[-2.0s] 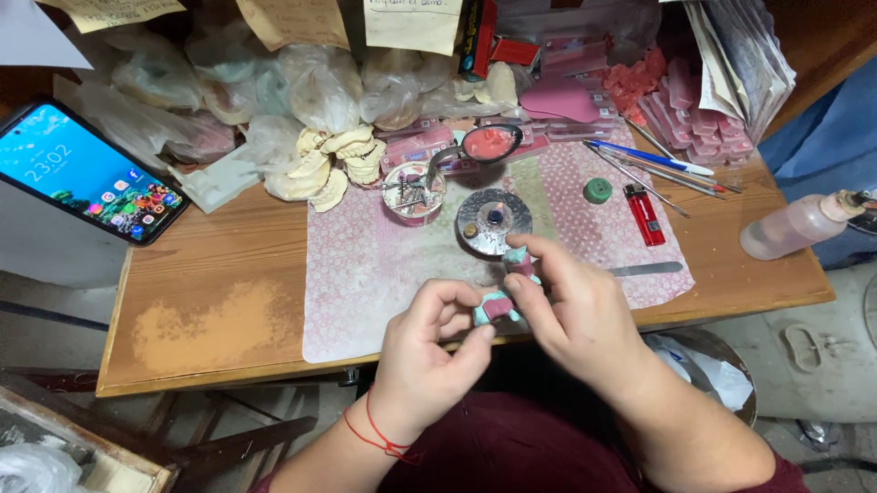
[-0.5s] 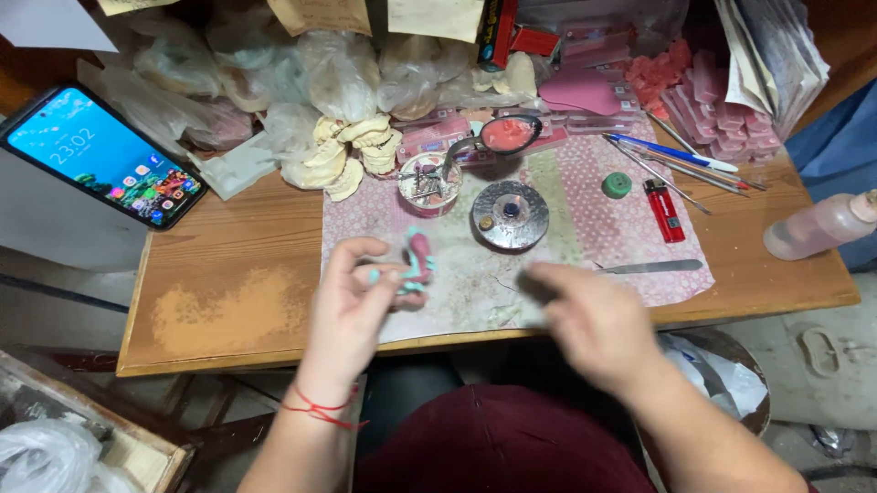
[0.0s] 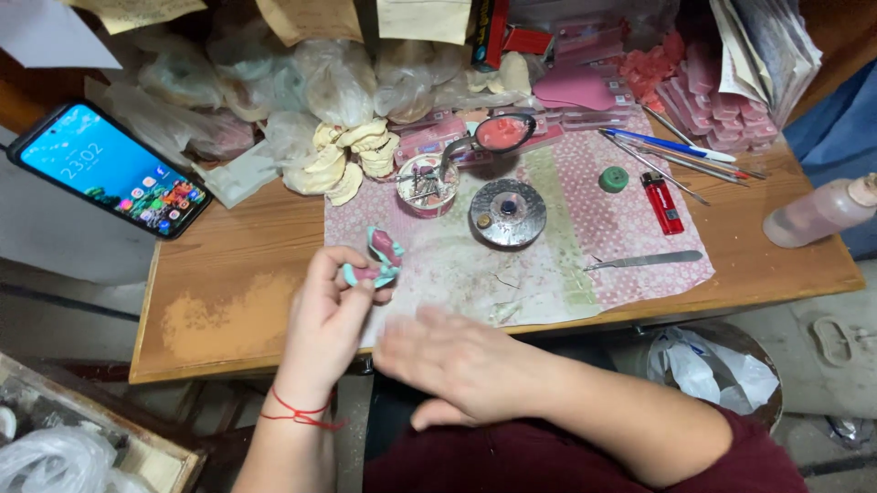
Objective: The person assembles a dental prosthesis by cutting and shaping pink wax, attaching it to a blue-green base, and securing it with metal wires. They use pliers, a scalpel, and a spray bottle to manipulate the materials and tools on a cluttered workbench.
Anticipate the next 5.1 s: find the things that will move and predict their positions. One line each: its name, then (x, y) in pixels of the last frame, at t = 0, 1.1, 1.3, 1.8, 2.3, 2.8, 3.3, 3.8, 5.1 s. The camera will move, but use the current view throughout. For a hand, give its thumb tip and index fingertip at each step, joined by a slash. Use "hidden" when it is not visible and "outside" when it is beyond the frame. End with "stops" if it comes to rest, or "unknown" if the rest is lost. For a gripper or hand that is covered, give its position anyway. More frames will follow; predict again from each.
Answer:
pink and blue-green dental prosthesis: (378, 263) (415, 274) stops
wooden tool drawer: hidden hidden hidden hidden hidden (646, 363) (652, 419) stops
red and black wire cutters: hidden hidden hidden hidden hidden hidden (650, 445) (647, 435) outside
left hand: (368, 279)/(365, 270) (401, 291)/(401, 258) (403, 287)/(399, 258) (389, 277)/(375, 256) (432, 320)/(431, 306) (534, 459)/(485, 490) outside outside (699, 413)/(697, 405)
right hand: (414, 427)/(381, 360) (710, 327)/(743, 286) (844, 320)/(841, 348) (697, 293)/(765, 244) (689, 351)/(684, 326) (670, 452)/(655, 428) outside (646, 441)/(662, 423) (823, 442)/(842, 421)

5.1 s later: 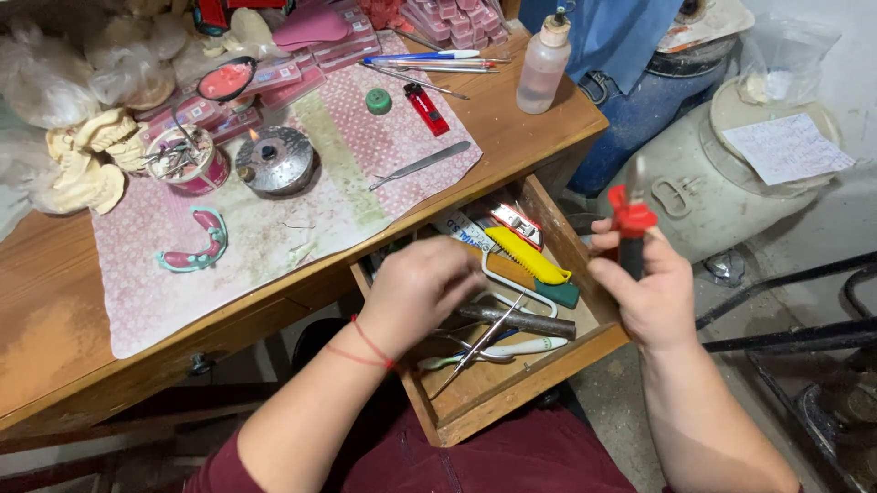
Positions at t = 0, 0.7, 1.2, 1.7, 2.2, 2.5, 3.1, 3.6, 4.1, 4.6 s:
red and black wire cutters: (632, 219) (549, 221) (503, 223) (575, 199) (551, 207) (532, 224) (536, 226) (553, 217) (526, 223) (504, 226)
coil of thin metal wire: hidden (462, 282) (463, 279) (493, 301) (485, 294) (475, 295) (465, 301) (474, 299) (460, 296) (462, 299)
left hand: (482, 278)/(478, 271) (432, 277)/(440, 262) (445, 277)/(452, 256) (421, 287)/(429, 255) (426, 289)/(430, 266) (430, 299)/(431, 275) (418, 303)/(425, 284) (415, 304)/(416, 288) (402, 322)/(413, 305) (408, 323)/(420, 307)
right hand: (590, 262)/(598, 239) (518, 264)/(528, 231) (500, 271)/(506, 264) (546, 237)/(546, 244) (541, 245)/(532, 240) (516, 273)/(518, 258) (518, 271)/(522, 262) (527, 262)/(531, 257) (514, 264)/(520, 256) (507, 264)/(506, 256)

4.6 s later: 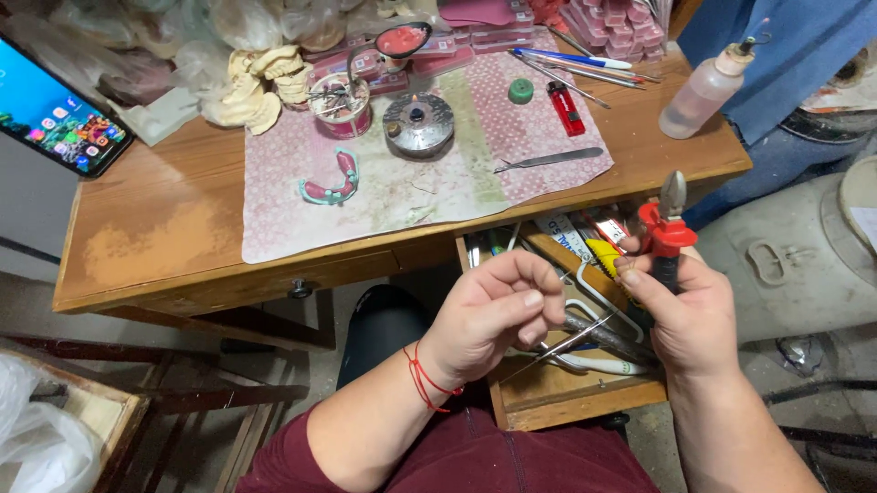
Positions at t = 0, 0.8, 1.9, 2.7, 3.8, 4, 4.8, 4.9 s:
red and black wire cutters: (666, 233) (590, 299) (568, 303) stops
coil of thin metal wire: (582, 294) (494, 235) (472, 251) (471, 253) stops
left hand: (542, 300)/(554, 289) (535, 297)/(555, 257) (526, 298)/(554, 266) (524, 305)/(552, 275) (517, 314)/(555, 277) stops
right hand: (626, 275)/(627, 267) (637, 346)/(580, 305) (612, 347)/(570, 318) (611, 351)/(569, 324) (613, 348)/(579, 336) (614, 349)/(580, 336) (614, 352)/(571, 323) (613, 350)/(572, 323)

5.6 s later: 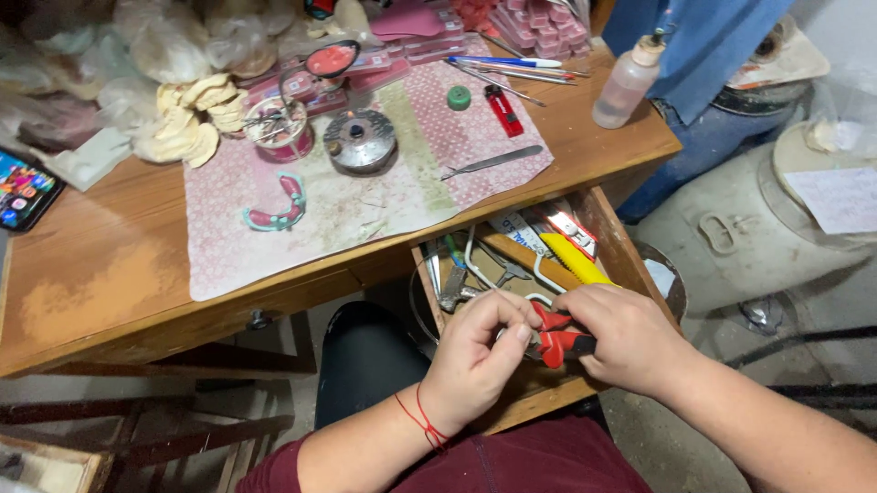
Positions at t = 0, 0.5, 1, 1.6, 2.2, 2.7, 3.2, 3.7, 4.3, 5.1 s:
wooden tool drawer: (537, 301) (537, 301) (537, 301) (529, 296) (513, 235) (509, 236) (532, 288) (534, 297) stops
red and black wire cutters: (555, 340) (653, 277) (566, 250) (560, 235) stops
coil of thin metal wire: (438, 294) hidden hidden hidden hidden hidden hidden (473, 248) stops
steel bending pliers: (513, 273) (513, 273) (513, 273) (513, 273) (513, 273) (513, 273) (513, 273) (513, 273) (513, 273) (505, 253)
left hand: (525, 326)/(522, 338) (546, 345)/(535, 355) (504, 317)/(499, 306) (409, 373)/(409, 384) (362, 325)/(359, 342) (375, 296)/(375, 311) (446, 359)/(443, 368) (458, 385)/(454, 391) (455, 387)/(453, 391) (477, 338)/(464, 340)
right hand: (580, 340)/(561, 318) (680, 332)/(662, 271) (567, 290)/(591, 238) (586, 368)/(588, 286) (522, 239)/(553, 242) (507, 252)/(508, 244) (559, 351)/(556, 343) (544, 338)/(543, 337) (538, 268)/(535, 271) (509, 268)/(526, 265)

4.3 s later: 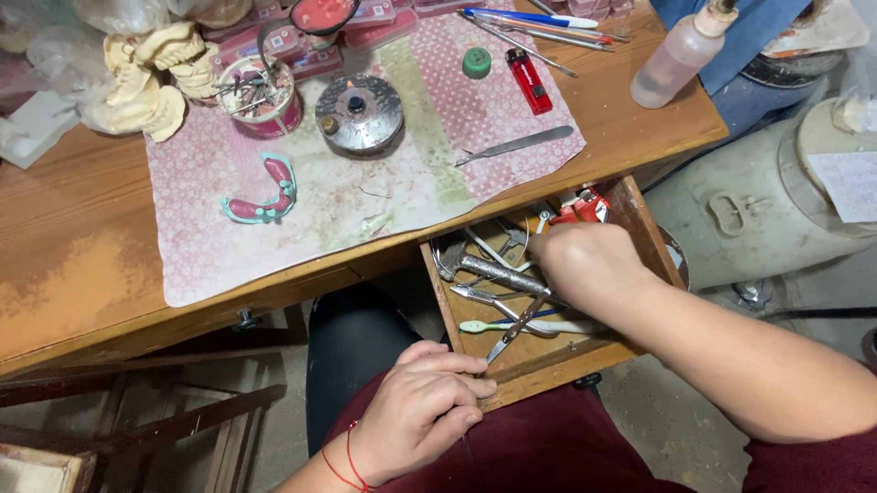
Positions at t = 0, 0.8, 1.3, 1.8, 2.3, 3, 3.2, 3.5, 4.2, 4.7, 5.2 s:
wooden tool drawer: (548, 290) (548, 290) (548, 290) (548, 290) (548, 290) (548, 290) (548, 290) (554, 291) (464, 217) hidden hidden
steel bending pliers: (515, 238) (518, 238) (515, 236) (511, 237) (560, 242) (659, 253) (787, 295) (650, 362) (593, 228) (390, 201) (425, 159)
left hand: (478, 409)/(473, 409) (502, 354)/(486, 354) (498, 313)/(489, 308) (495, 312)/(486, 309) (493, 313)/(485, 309) (497, 311)/(482, 314) (508, 321)/(487, 327) (525, 343)/(506, 349) (446, 324)/(444, 326) (297, 249)/(314, 267) (266, 205)/(282, 233)
right hand: (558, 261)/(555, 263) (525, 258)/(542, 254) (533, 250)/(544, 255) (533, 253)/(535, 250) (532, 260)/(540, 246) (690, 255)/(687, 240) (837, 282)/(811, 286) (630, 373)/(619, 365) (566, 239)/(522, 203) (342, 229)/(326, 224) (402, 156)/(423, 218)

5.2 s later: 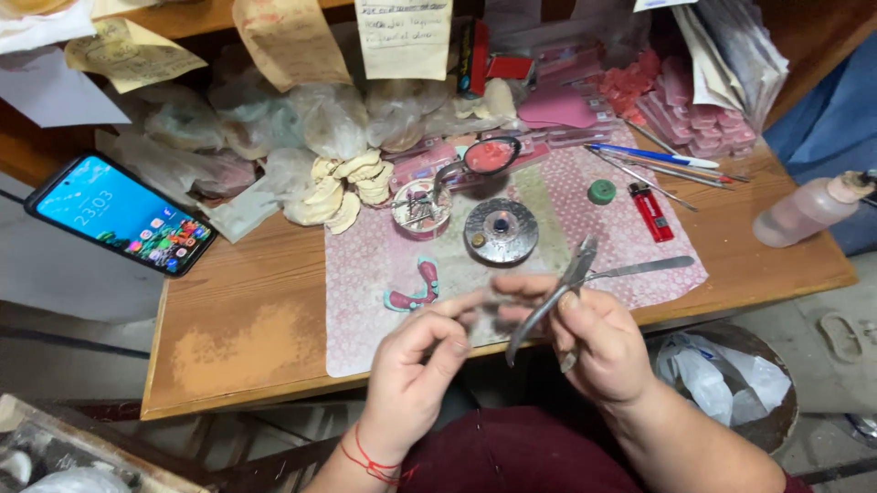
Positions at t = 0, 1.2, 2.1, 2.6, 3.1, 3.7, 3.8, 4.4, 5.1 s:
steel bending pliers: (562, 288) (607, 277) (540, 344) (556, 367) (560, 374) stops
short piece of metal wire: hidden (528, 336) (513, 340) (533, 375) (547, 382) (551, 382) (549, 380) (551, 377) (556, 369)
left hand: (464, 337)/(464, 356) (542, 355)/(524, 328) (508, 363)/(496, 363) (519, 393)/(509, 388) (535, 400)/(525, 395) (540, 399)/(530, 394) (539, 395)/(526, 392) (544, 394)/(532, 390) (548, 392)/(539, 390)
right hand: (564, 302)/(571, 351) (560, 322)/(553, 325) (534, 361)/(503, 356) (530, 373)/(531, 403) (537, 371)/(528, 385) (539, 371)/(530, 386) (533, 373)/(526, 379) (535, 371)/(526, 375) (540, 370)/(529, 380)

